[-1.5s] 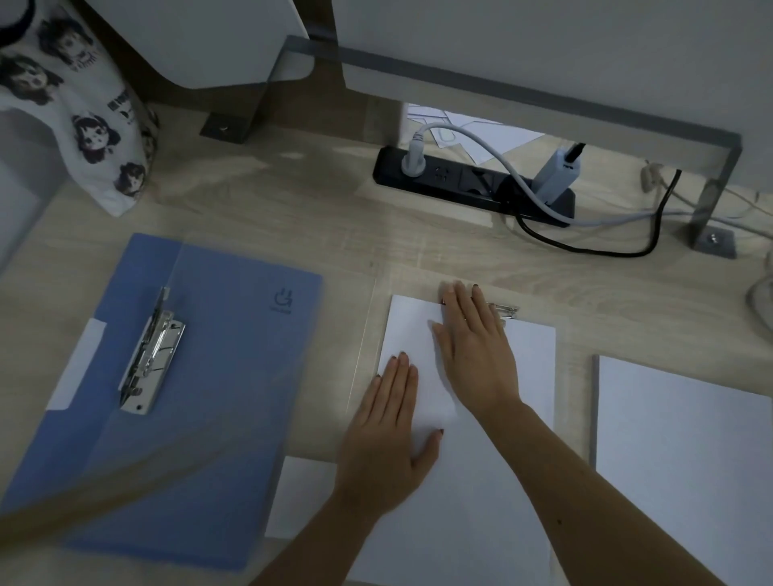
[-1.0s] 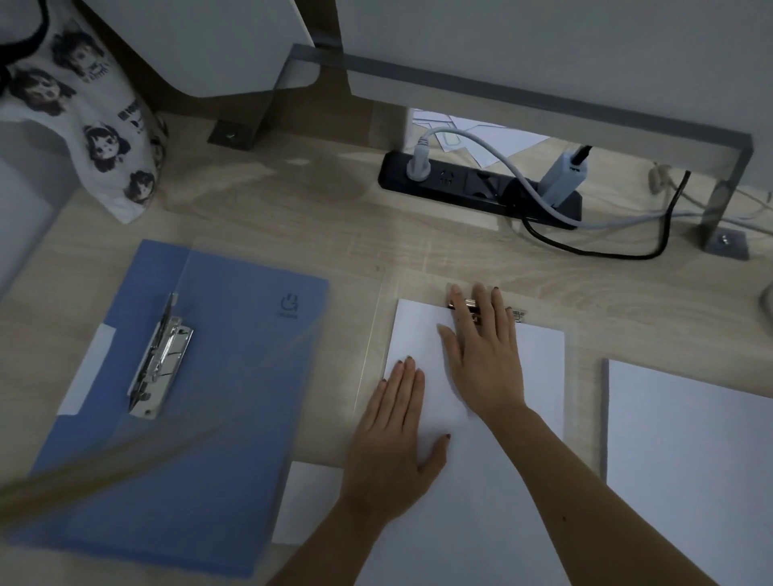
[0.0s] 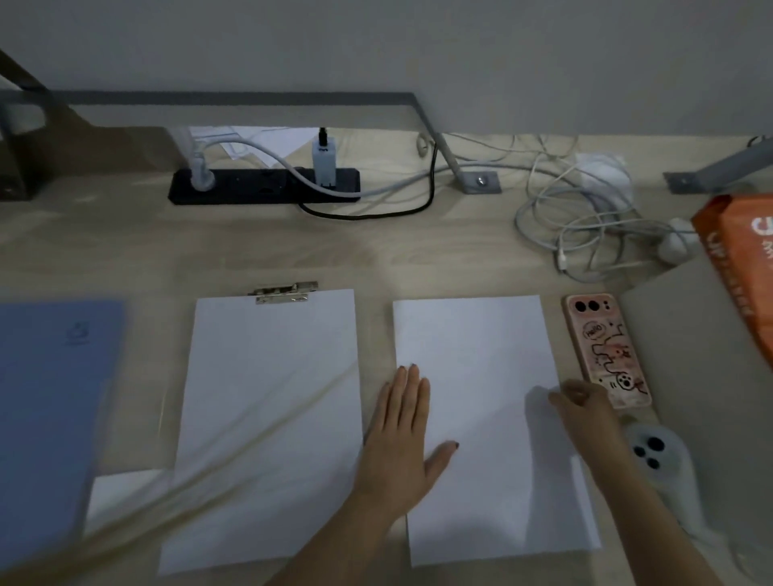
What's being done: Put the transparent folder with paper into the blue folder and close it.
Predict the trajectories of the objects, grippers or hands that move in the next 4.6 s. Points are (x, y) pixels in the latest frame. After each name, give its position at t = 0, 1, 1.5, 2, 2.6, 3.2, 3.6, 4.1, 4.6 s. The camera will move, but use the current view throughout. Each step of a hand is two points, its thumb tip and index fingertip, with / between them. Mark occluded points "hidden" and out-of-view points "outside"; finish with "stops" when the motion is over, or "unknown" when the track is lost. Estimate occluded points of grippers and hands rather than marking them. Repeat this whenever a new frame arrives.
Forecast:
stack of white paper: (486, 417) (389, 403) (13, 483) (25, 445) (34, 439) (43, 433) (50, 431) (49, 433) (44, 435)
transparent folder with metal clips: (181, 423) (181, 423) (181, 423) (181, 423) (181, 423) (181, 423) (181, 423) (170, 422) (160, 425)
left hand: (450, 433)/(414, 385) (316, 378)/(321, 360) outside outside outside outside outside outside outside
right hand: (554, 400)/(551, 396) (470, 369)/(453, 347) (120, 465)/(124, 435) (82, 455)/(107, 426) (93, 450)/(107, 425) (98, 438)/(122, 416) (102, 439)/(129, 414) (102, 441)/(121, 415) (101, 444)/(115, 418)

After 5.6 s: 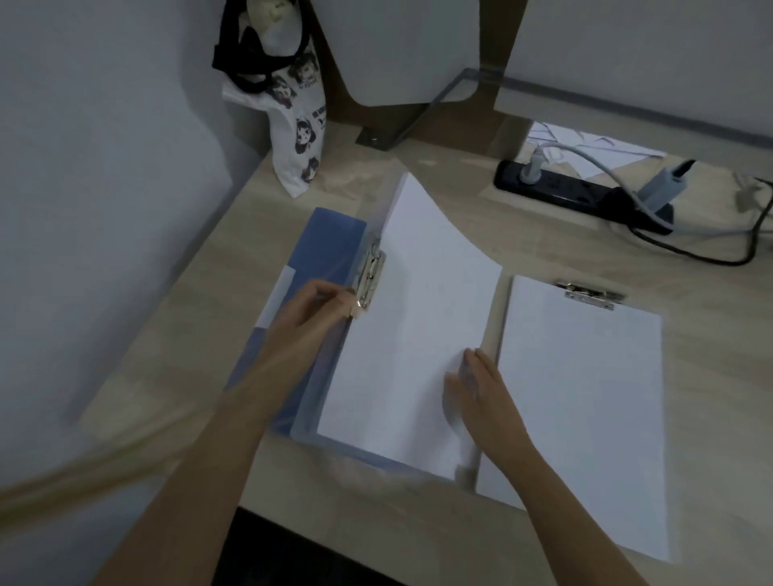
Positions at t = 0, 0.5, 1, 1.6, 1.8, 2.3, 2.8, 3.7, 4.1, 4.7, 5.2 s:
stack of white paper: (413, 332) (644, 403) (591, 403) (583, 404) (583, 404) (583, 404) hidden hidden hidden hidden hidden
transparent folder with metal clips: (501, 375) (643, 401) (594, 406) (583, 404) (583, 404) (583, 404) (583, 404) (596, 396) (714, 307) (714, 240) hidden
blue folder: (314, 320) (314, 320) (314, 320) (345, 333) (353, 338) (345, 343) (551, 385) (576, 394) (668, 318) (649, 331) (460, 307)
left hand: (347, 293)/(353, 303) (577, 372)/(593, 367) (526, 404)/(486, 365) (322, 323)/(289, 289) (295, 313)/(252, 297) (287, 302)/(278, 324) (499, 339)/(487, 347) (572, 352)/(523, 360) (618, 344)/(569, 296) (587, 348)/(541, 283) (410, 257)/(377, 234)
right hand: (450, 371)/(464, 346) (759, 369)/(671, 355) (662, 467)/(666, 448) (450, 361)/(464, 338) (419, 361)/(416, 356) (425, 340)/(416, 350) (662, 395)/(651, 394) (679, 406)/(663, 412) outside (723, 379)/outside (526, 311)/(524, 312)

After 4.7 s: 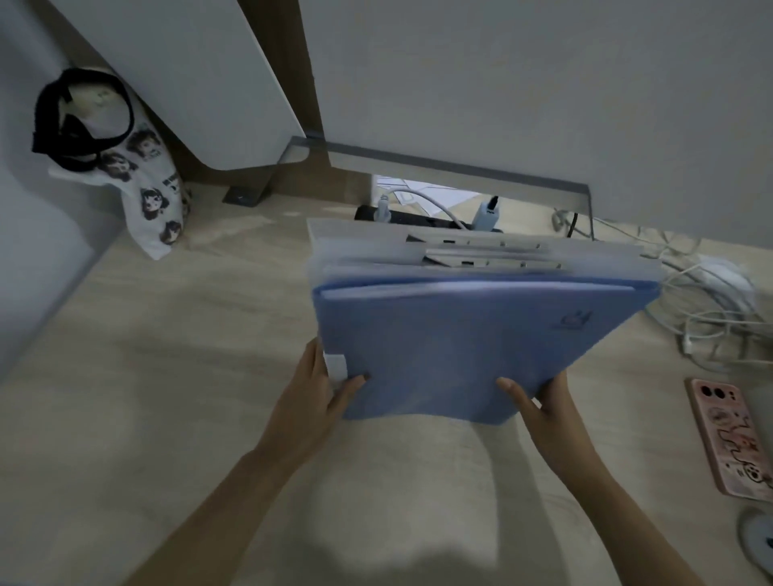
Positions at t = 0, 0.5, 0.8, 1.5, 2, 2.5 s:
blue folder: (457, 344) (305, 340) (239, 312) (230, 279) (226, 274) (225, 272)
left hand: (369, 371)/(344, 318) (236, 308)/(219, 289) (177, 288)/(177, 276) (177, 259)/(172, 246) (141, 376)/(156, 277) (141, 375)/(155, 289)
right hand: (500, 378)/(529, 330) (352, 343)/(369, 341) (276, 305)/(303, 319) (267, 280)/(306, 285) (225, 352)/(274, 314) (220, 360)/(269, 306)

